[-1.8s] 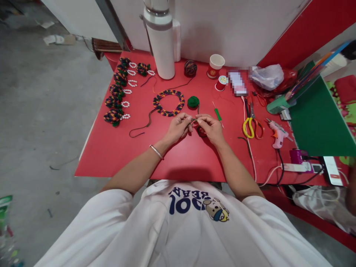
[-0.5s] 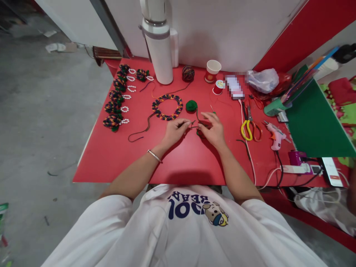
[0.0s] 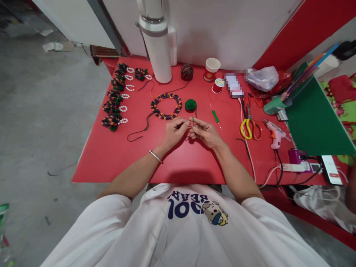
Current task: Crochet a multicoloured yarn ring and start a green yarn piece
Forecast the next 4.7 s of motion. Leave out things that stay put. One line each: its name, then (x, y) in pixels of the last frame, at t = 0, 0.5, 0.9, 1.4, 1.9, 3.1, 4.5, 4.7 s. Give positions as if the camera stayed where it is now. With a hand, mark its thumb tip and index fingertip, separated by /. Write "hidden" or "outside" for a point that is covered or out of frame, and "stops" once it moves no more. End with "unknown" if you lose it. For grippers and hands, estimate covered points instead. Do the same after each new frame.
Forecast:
left hand: (190, 122)/(190, 128) (188, 126)/(188, 133) (193, 125)/(192, 133) (195, 125)/(193, 122) (195, 123)/(193, 128) (186, 114)/(183, 117) (189, 126)/(188, 134) (190, 129)/(187, 137)
right hand: (193, 129)/(188, 120) (194, 129)/(187, 128) (194, 124)/(190, 124) (198, 120)/(197, 125) (195, 122)/(194, 126) (191, 130)/(191, 130) (195, 128)/(188, 125) (195, 129)/(191, 131)

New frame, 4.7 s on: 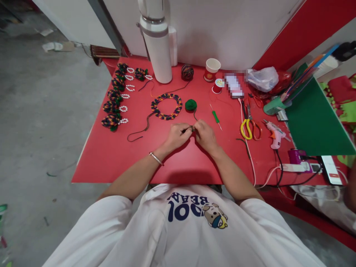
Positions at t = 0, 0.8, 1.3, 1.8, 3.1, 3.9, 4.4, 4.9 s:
green yarn strand: (192, 128) (193, 124) (193, 125) (195, 124) (197, 128) (200, 129) (196, 127) (191, 127)
left hand: (190, 129)/(187, 137) (194, 126)/(193, 133) (199, 130)/(196, 126) (195, 127)/(195, 128) (190, 126)/(185, 131) (198, 128)/(194, 127) (192, 121)/(188, 120) (189, 118)/(186, 118)
right hand: (195, 129)/(191, 131) (193, 124)/(191, 124) (193, 125)/(192, 124) (196, 122)/(196, 123) (202, 121)/(204, 123) (209, 118)/(209, 118) (213, 118)/(216, 118) (204, 117)/(208, 119)

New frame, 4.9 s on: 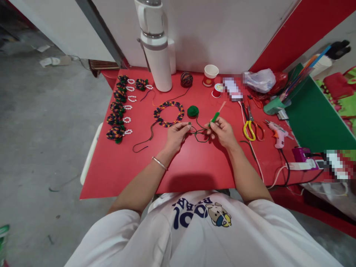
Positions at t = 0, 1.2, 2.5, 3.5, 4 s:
green-handled crochet hook: (215, 118) (206, 142) (201, 140) (215, 131) (219, 130)
left hand: (193, 125)/(190, 125) (196, 129)/(193, 127) (194, 126)/(189, 131) (200, 132)/(198, 132) (197, 127)/(189, 132)
right hand: (208, 123)/(211, 124) (197, 138)/(195, 150) (200, 129)/(201, 129) (204, 124)/(197, 126) (208, 119)/(201, 124)

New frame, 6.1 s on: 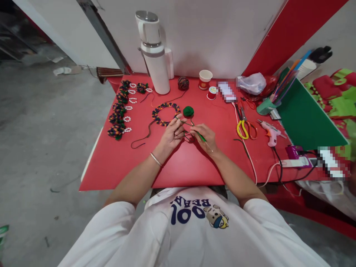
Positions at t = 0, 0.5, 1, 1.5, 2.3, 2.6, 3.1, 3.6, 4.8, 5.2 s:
green-handled crochet hook: (201, 137) (202, 136) (199, 137) (201, 132) (203, 134) (202, 129) (204, 127) (206, 130) (218, 121) (232, 110)
green yarn strand: (186, 133) (189, 135) (187, 134) (187, 133) (187, 133) (187, 135) (186, 135) (185, 136) (196, 106) (197, 110)
left hand: (183, 119)/(183, 116) (192, 128)/(185, 111) (190, 126)/(181, 108) (190, 128)/(182, 113) (187, 128)/(186, 115) (187, 128)/(186, 115) (185, 128)/(186, 117) (183, 130)/(186, 120) (207, 94)/(191, 59) (204, 102)/(202, 74)
right hand: (190, 132)/(188, 131) (193, 132)/(188, 129) (189, 133)/(185, 128) (190, 130)/(187, 128) (193, 131)/(188, 129) (195, 128)/(191, 124) (198, 128)/(195, 124) (197, 131)/(193, 129) (206, 108)/(201, 101) (214, 109)/(209, 104)

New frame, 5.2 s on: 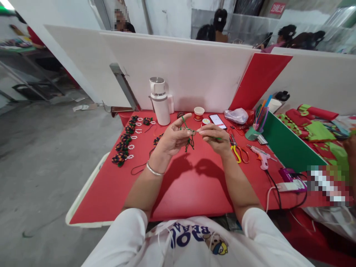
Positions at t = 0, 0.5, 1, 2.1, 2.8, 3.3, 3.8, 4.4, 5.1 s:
green-handled crochet hook: (215, 139) (219, 139) (222, 139) (217, 139) (216, 136) (207, 143) (216, 138) (221, 138) (214, 137)
left hand: (194, 133)/(193, 114) (194, 134)/(193, 116) (194, 139)/(199, 123) (197, 133)/(196, 119) (199, 132)/(196, 118) (199, 128)/(189, 111) (197, 133)/(197, 121) (195, 136)/(197, 124) (204, 134)/(199, 123)
right hand: (202, 138)/(198, 134) (207, 141)/(202, 137) (210, 141)/(205, 139) (202, 136)/(198, 134) (203, 132)/(198, 131) (197, 134)/(194, 131) (202, 137)/(200, 133) (207, 140)/(205, 137) (201, 135)/(197, 133)

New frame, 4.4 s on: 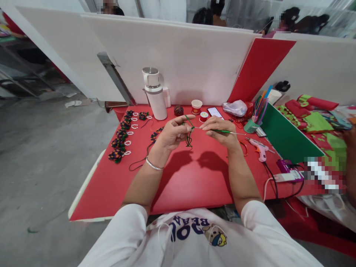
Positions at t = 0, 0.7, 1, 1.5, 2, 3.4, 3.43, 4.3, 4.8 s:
green-handled crochet hook: (219, 131) (212, 130) (211, 130) (211, 134) (218, 132) (215, 131) (215, 131) (208, 134) (214, 131)
left hand: (192, 130)/(194, 118) (201, 128)/(196, 116) (200, 126)/(195, 115) (196, 128)/(194, 115) (194, 130)/(195, 119) (194, 128)/(194, 115) (194, 128)/(194, 115) (200, 124)/(190, 105) (194, 129)/(196, 114)
right hand: (204, 134)/(202, 130) (198, 129)/(194, 127) (197, 127)/(194, 125) (196, 133)/(193, 128) (204, 134)/(201, 130) (201, 133)/(197, 127) (201, 133)/(198, 127) (195, 127)/(193, 125) (200, 131)/(197, 126)

